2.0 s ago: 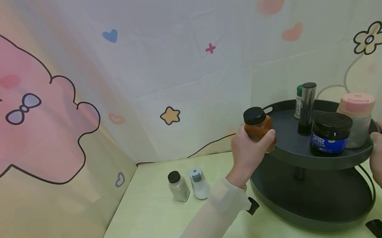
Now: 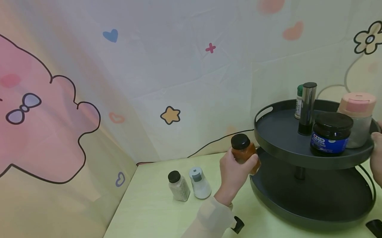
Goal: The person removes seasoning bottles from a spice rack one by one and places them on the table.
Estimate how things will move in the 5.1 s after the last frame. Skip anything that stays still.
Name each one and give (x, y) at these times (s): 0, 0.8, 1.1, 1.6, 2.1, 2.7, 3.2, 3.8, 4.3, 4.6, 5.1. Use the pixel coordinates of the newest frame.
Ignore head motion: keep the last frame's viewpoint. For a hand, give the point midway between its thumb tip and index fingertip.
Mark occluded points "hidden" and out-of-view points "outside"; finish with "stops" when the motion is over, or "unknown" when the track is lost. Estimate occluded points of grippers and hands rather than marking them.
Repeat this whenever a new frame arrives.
orange-brown spice bottle with black cap: (245, 152) (237, 159) (233, 162) (226, 165) (224, 168) (222, 172) (220, 174) (220, 176) (219, 176) (216, 177) (215, 177)
left hand: (248, 149) (240, 156) (235, 159) (229, 163) (227, 166) (225, 169) (224, 171) (223, 172) (221, 172) (219, 172) (218, 172)

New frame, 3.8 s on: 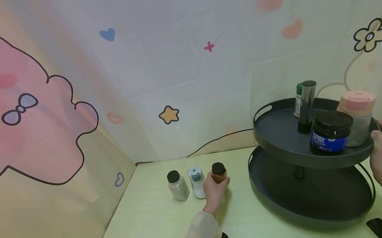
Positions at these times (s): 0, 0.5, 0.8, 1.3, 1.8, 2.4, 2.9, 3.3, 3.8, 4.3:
orange-brown spice bottle with black cap: (219, 175) (218, 176) (216, 176) (214, 177) (208, 177) (204, 178) stops
white shaker with gray top: (198, 182) (197, 183) (195, 182) (193, 183) (188, 183) (184, 182) stops
off-white spice bottle with black cap: (178, 186) (178, 186) (178, 186) (178, 185) (173, 186) (170, 187) stops
left hand: (222, 171) (221, 172) (219, 172) (217, 172) (211, 172) (208, 173) (206, 174) (206, 174) (207, 176) (206, 178)

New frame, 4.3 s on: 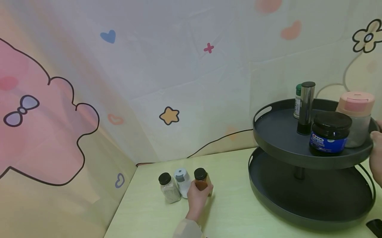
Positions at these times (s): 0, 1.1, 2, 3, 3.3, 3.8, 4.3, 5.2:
left hand: (206, 179) (199, 182) (199, 182) (204, 183) stops

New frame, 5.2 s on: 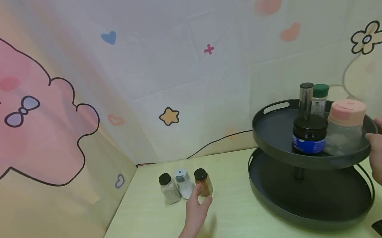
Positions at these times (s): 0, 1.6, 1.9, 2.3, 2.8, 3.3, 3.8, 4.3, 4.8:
left hand: (206, 185) (209, 183) (208, 183) (208, 183) (212, 182) (222, 177) (233, 169) (242, 158) (255, 143)

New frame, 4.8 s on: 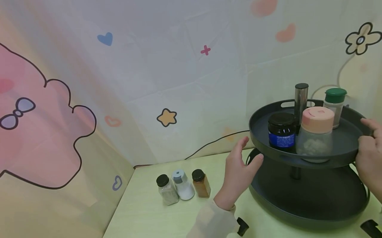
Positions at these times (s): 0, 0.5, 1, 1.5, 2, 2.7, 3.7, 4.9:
black jar with blue label: (282, 131) (282, 131) (282, 131) (279, 129) (279, 129) (279, 128) (279, 126) (267, 123)
left hand: (251, 143) (261, 134) (270, 130) (276, 131) (279, 130) (278, 132) (276, 128) (270, 121)

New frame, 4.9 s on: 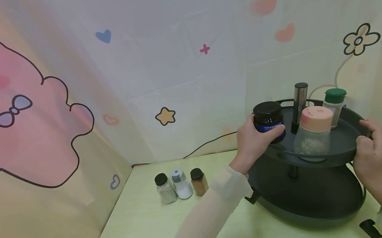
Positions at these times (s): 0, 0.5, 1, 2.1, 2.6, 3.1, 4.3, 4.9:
black jar with blue label: (269, 122) (260, 120) (256, 124) (242, 151) (237, 161) (232, 169) (223, 176) (221, 180)
left hand: (269, 121) (261, 120) (258, 125) (245, 149) (239, 158) (234, 166) (225, 171) (222, 175)

